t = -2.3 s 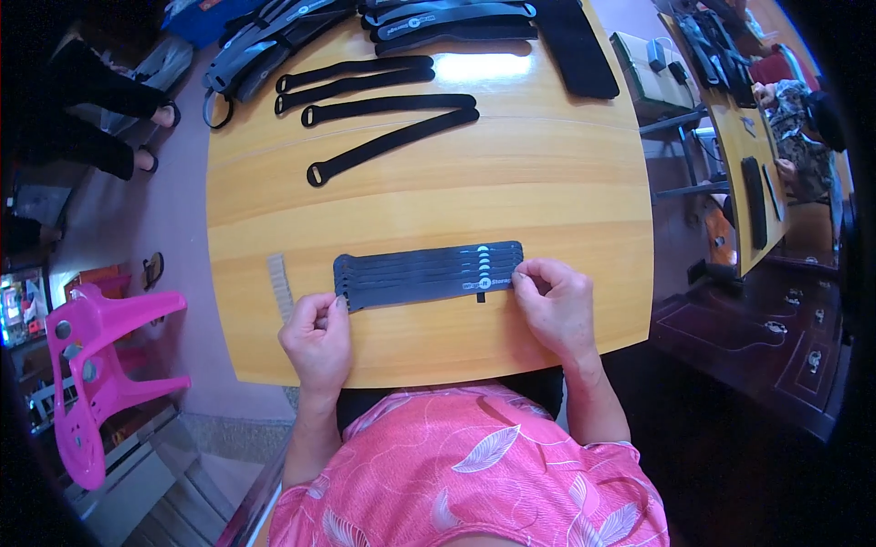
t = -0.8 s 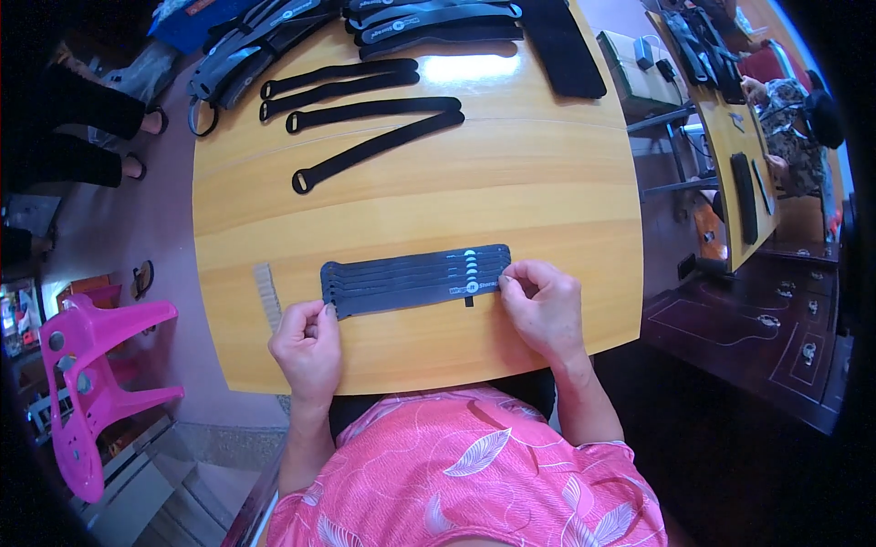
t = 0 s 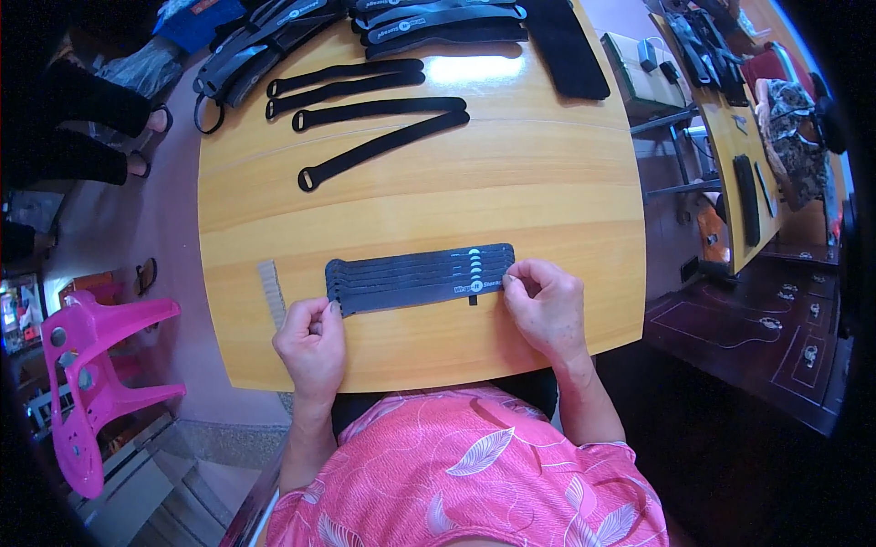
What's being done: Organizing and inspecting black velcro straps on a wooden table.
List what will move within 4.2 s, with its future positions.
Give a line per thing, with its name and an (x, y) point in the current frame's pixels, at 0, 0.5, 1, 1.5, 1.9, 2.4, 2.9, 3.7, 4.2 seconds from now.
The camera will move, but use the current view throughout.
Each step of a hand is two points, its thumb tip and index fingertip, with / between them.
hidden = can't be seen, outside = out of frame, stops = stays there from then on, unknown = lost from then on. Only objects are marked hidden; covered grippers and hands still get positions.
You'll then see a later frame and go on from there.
left hand: (332, 306)/(328, 306) (334, 306)/(329, 307) (338, 305)/(333, 304) (334, 302)/(329, 306) (327, 312)/(313, 293) (399, 328)/(365, 246) (406, 303)/(379, 248) (333, 298)/(341, 270) (289, 230)/(288, 203)
right hand: (512, 280)/(512, 280) (514, 278)/(514, 278) (516, 279)/(515, 280) (509, 276)/(520, 272) (513, 276)/(527, 261) (378, 310)/(377, 248) (480, 310)/(496, 249) (437, 283)/(430, 244) (554, 213)/(520, 198)

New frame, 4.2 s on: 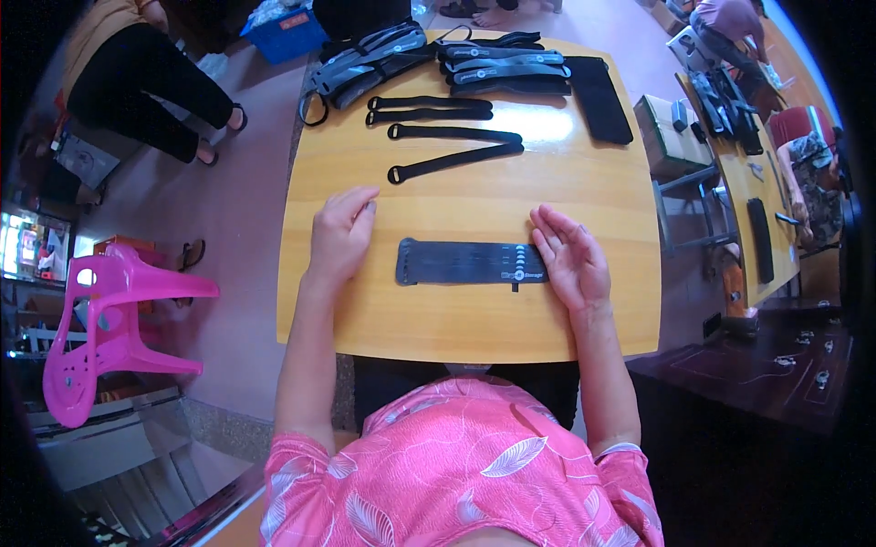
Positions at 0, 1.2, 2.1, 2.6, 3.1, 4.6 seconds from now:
black velcro strap with white logo: (456, 133) (636, 188) (449, 329) (476, 301) (472, 287) (471, 285)
left hand: (372, 213)/(375, 192) (435, 187)/(426, 158) (396, 318)/(397, 314) (402, 310)/(400, 300) (396, 294)/(397, 288) (396, 286)/(397, 289)
right hand: (582, 227)/(556, 213) (651, 176)/(646, 170) (510, 367)/(502, 363) (557, 302)/(554, 299) (550, 286)/(547, 285) (551, 286)/(548, 284)

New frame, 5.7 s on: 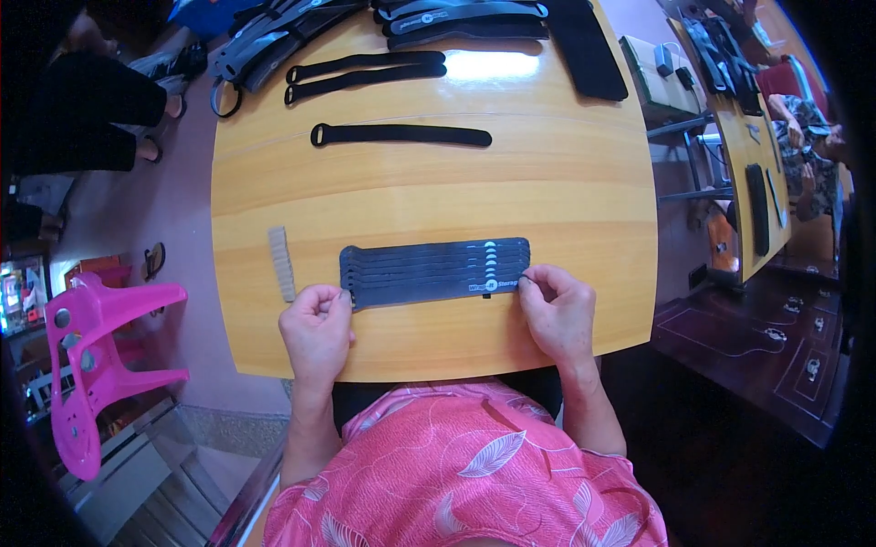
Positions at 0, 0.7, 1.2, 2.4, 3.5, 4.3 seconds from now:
right hand: (527, 280)/(525, 278) (530, 280)/(529, 278) (528, 281)/(527, 277) (527, 279)/(528, 279) (525, 273)/(534, 275) (518, 241)/(525, 196)

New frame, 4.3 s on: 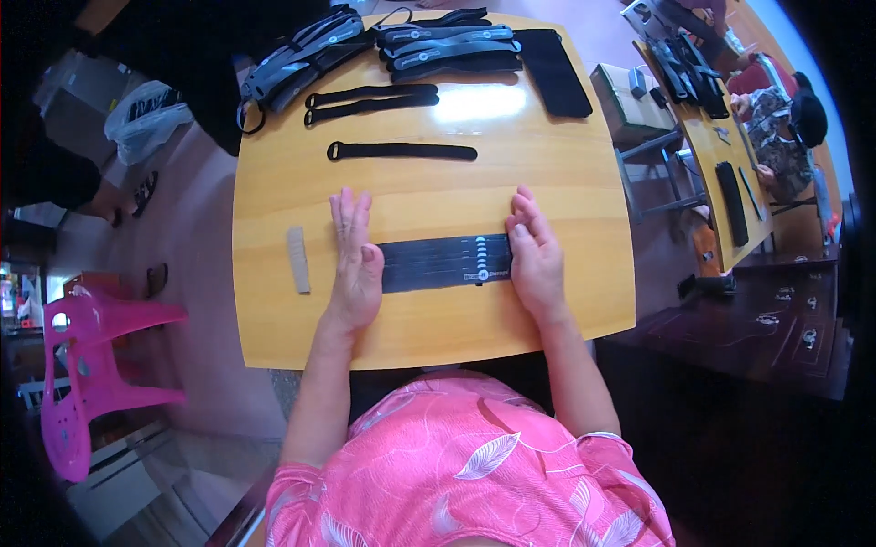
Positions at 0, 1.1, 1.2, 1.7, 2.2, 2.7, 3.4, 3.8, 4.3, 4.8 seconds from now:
black velcro strap with white logo: (402, 149) (405, 151) (405, 151) (419, 209) (445, 315) (437, 296) stops
left hand: (373, 250)/(364, 196) (338, 159)/(334, 144) (340, 159)/(337, 145) (335, 236)/(334, 231) (361, 335)/(358, 322) (352, 308)/(354, 305) stops
right hand: (504, 236)/(507, 199) (477, 164)/(473, 145) (474, 161)/(471, 142) (511, 215)/(516, 212) (526, 304)/(526, 289) (522, 287)/(520, 285) (519, 282)/(519, 280) stops

